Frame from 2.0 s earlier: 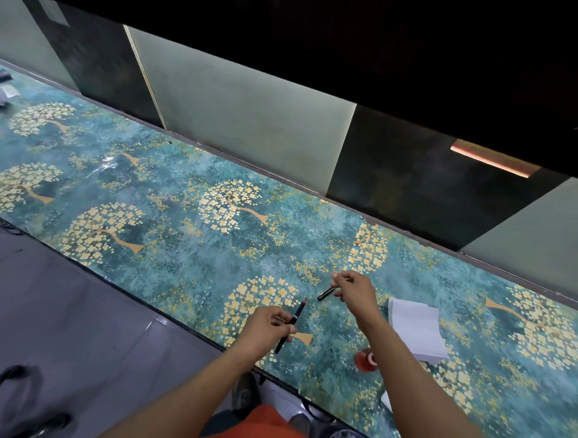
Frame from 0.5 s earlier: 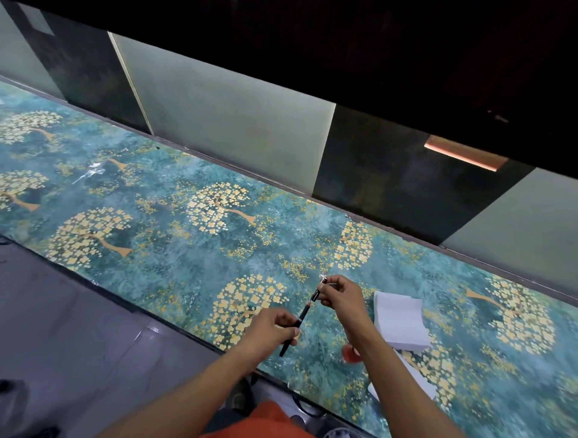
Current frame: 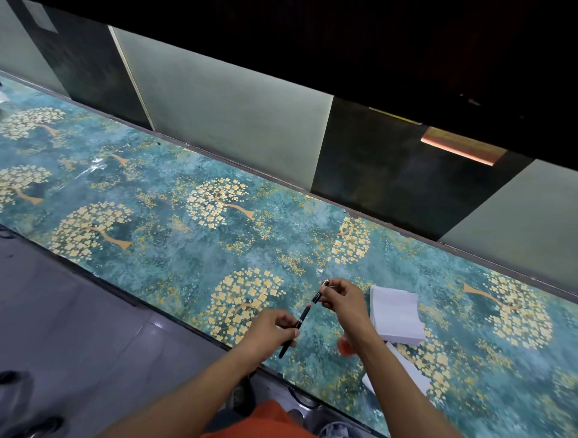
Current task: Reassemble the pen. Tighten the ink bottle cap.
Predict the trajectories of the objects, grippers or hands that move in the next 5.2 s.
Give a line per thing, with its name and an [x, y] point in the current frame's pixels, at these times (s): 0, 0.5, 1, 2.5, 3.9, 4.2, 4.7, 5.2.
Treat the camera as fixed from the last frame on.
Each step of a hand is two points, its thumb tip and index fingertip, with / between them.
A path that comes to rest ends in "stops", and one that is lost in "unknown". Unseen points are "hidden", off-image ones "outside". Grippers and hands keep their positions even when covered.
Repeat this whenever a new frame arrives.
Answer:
black fountain pen body: [293, 333] [298, 338] [305, 345] [311, 334] [313, 325] stops
black pen cap with metal clip: [321, 292] [313, 309] [318, 314] [320, 308] stops
black ink bottle cap: hidden hidden hidden hidden [386, 365] [374, 341] [357, 341] [358, 339]
ink-stained white tissue: [406, 373] [406, 373] [406, 373] [398, 382] [430, 386] stops
left hand: [296, 331]/[294, 330] [304, 333]/[301, 331] [317, 335]/[313, 335] [315, 336]/[305, 335] [348, 355]/[359, 338] [352, 355]/[360, 339] [348, 352]/[357, 336] [345, 349]/[357, 340]
right hand: [322, 289]/[322, 289] [314, 306]/[315, 306] [322, 313]/[323, 315] [411, 383]/[427, 388] [383, 368]/[385, 362] [370, 346]/[373, 334] [359, 348]/[355, 329] [352, 332]/[365, 336]

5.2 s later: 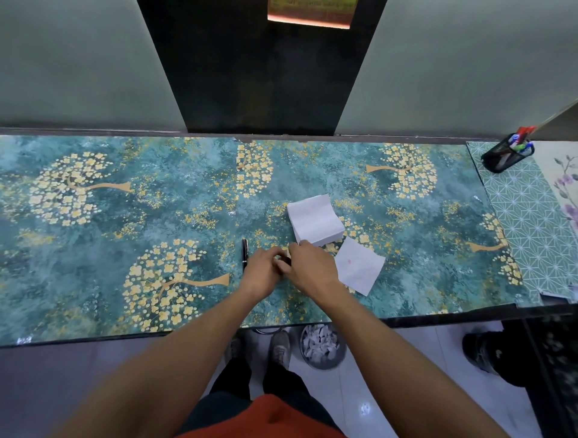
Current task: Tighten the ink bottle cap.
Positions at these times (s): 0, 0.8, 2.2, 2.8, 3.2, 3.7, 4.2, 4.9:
right hand: [277, 258]/[292, 254] [288, 268]/[283, 254] [283, 268]/[280, 257] [290, 272]/[283, 256] [294, 268]/[283, 256] [285, 267]/[293, 259] [289, 268]/[285, 255] [297, 268]/[278, 257]

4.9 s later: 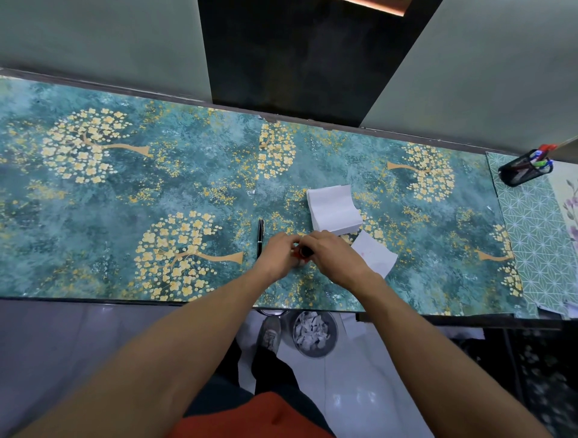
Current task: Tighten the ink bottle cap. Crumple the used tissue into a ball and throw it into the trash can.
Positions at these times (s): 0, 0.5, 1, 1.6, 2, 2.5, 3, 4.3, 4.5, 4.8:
left hand: [303, 262]/[305, 245] [300, 260]/[304, 248] [303, 262]/[303, 246] [300, 262]/[304, 246] [300, 261]/[304, 247] [298, 261]/[304, 246] [304, 262]/[306, 247] [300, 283]/[287, 268] [317, 300]/[308, 293] [330, 301]/[326, 299]
right hand: [315, 254]/[297, 241] [297, 244]/[315, 245] [301, 249]/[312, 243] [301, 256]/[304, 240] [299, 251]/[312, 243] [299, 250]/[315, 244] [305, 252]/[307, 243] [378, 266]/[396, 259] [372, 263]/[388, 249] [375, 265]/[389, 249]

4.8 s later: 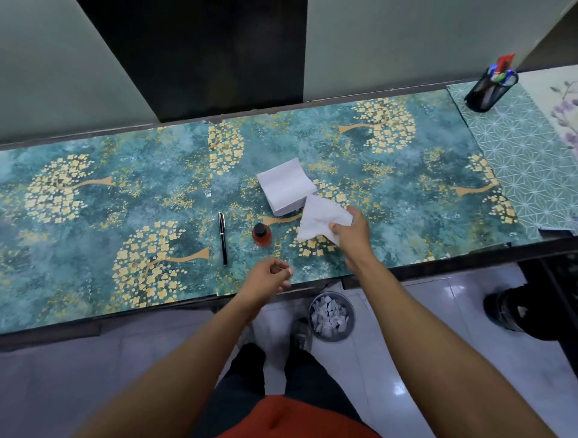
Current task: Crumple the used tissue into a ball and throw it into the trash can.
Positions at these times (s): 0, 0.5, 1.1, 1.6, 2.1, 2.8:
ink-stained white tissue: [322, 219] [303, 268] [251, 329] [269, 354] [357, 371] [407, 386]
left hand: [291, 270]/[288, 270] [309, 261]/[309, 243] [244, 320]/[268, 319] [282, 331]/[267, 322] [347, 366]/[345, 358] [399, 378]/[394, 357]
right hand: [334, 227]/[348, 208] [305, 263]/[300, 261] [271, 326]/[267, 321] [279, 355]/[273, 321] [362, 349]/[355, 338] [398, 356]/[395, 352]

